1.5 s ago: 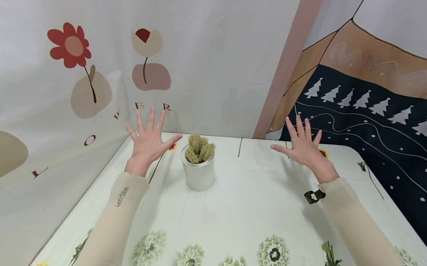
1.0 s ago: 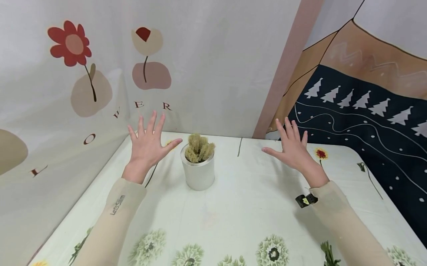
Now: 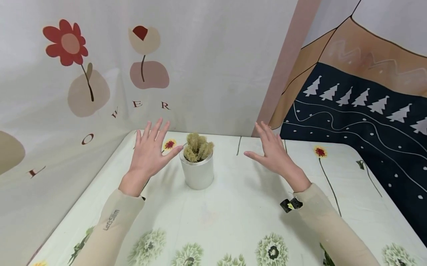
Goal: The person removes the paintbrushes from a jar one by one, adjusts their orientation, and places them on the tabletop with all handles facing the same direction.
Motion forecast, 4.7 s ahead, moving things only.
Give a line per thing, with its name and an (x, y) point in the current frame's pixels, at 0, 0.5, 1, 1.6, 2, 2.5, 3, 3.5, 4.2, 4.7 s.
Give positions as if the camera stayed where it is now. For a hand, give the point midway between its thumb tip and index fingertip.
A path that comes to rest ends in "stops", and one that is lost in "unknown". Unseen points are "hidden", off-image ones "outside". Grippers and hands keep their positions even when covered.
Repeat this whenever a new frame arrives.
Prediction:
wide orange-handled paintbrush: (206, 151) (206, 151) (206, 151) (206, 151) (206, 151) (203, 151) (200, 148) (207, 139) (222, 122) (234, 118)
left hand: (169, 135) (172, 142) (179, 151) (182, 155) stops
right hand: (245, 138) (235, 141) (224, 144) (212, 147) (205, 151) (197, 155) (195, 150) (205, 130) (225, 110) (235, 104)

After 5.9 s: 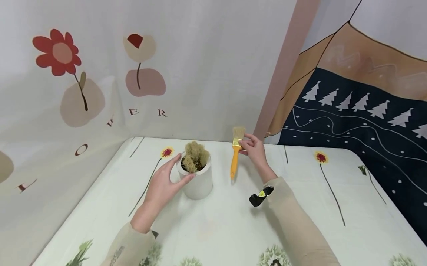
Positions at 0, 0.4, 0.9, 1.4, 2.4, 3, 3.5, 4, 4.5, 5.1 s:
wide orange-handled paintbrush: (236, 150) (235, 163) (235, 163) (233, 164) stops
narrow orange-handled paintbrush: (204, 157) (204, 157) (204, 157) (204, 157) (204, 157) (204, 157) (204, 157) (203, 158) (209, 148) (229, 138)
right hand: (235, 138) (233, 150) (232, 152) (230, 153) (234, 151) (216, 146) (201, 152) (199, 159) (211, 136) (236, 123)

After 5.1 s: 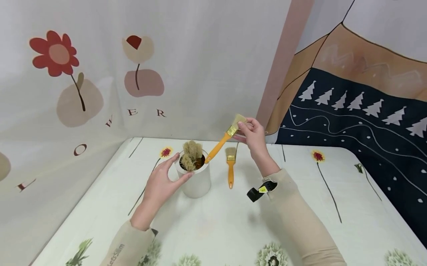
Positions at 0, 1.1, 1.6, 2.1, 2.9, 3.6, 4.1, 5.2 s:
narrow orange-handled paintbrush: (227, 137) (243, 152) (243, 158) (242, 160) (238, 161) stops
right hand: (233, 122) (245, 138) (244, 146) (241, 150) (244, 147) (240, 145) (232, 144) (205, 141)

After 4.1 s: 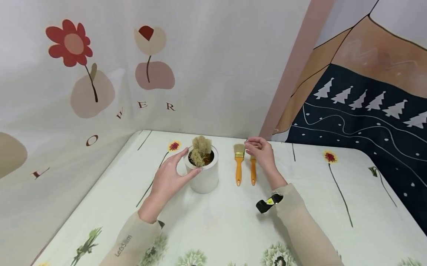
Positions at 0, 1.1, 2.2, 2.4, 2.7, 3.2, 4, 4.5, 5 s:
narrow orange-handled paintbrush: (199, 143) (199, 143) (203, 145) (202, 145) (207, 144) (215, 142) (225, 131) (239, 129) (249, 130)
right hand: (242, 141) (215, 137) (201, 145) (201, 145) (204, 141) (213, 129) (230, 112) (246, 106) (255, 109)

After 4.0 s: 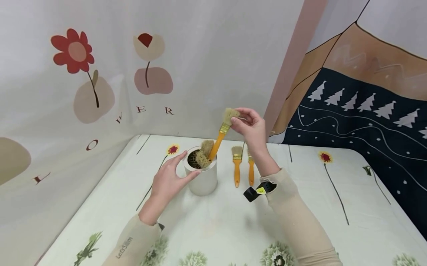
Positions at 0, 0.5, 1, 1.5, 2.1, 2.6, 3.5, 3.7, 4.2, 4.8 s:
narrow orange-handled paintbrush: (223, 132) (236, 129) (245, 130) (251, 133) (257, 142) (262, 151) (263, 163) stops
right hand: (227, 114) (243, 108) (252, 111) (257, 116) (262, 124) (263, 133) (262, 147) (264, 147) (265, 149) (245, 150)

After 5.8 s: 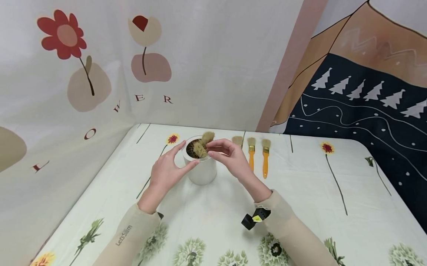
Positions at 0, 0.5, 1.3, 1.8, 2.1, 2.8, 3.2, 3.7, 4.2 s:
wide orange-handled paintbrush: (200, 150) (197, 149) (200, 149) (209, 142) (218, 135) (238, 128) (249, 126) (259, 127) (271, 130)
right hand: (202, 150) (194, 153) (198, 148) (213, 134) (228, 124) (254, 111) (266, 107) (276, 108) (285, 111)

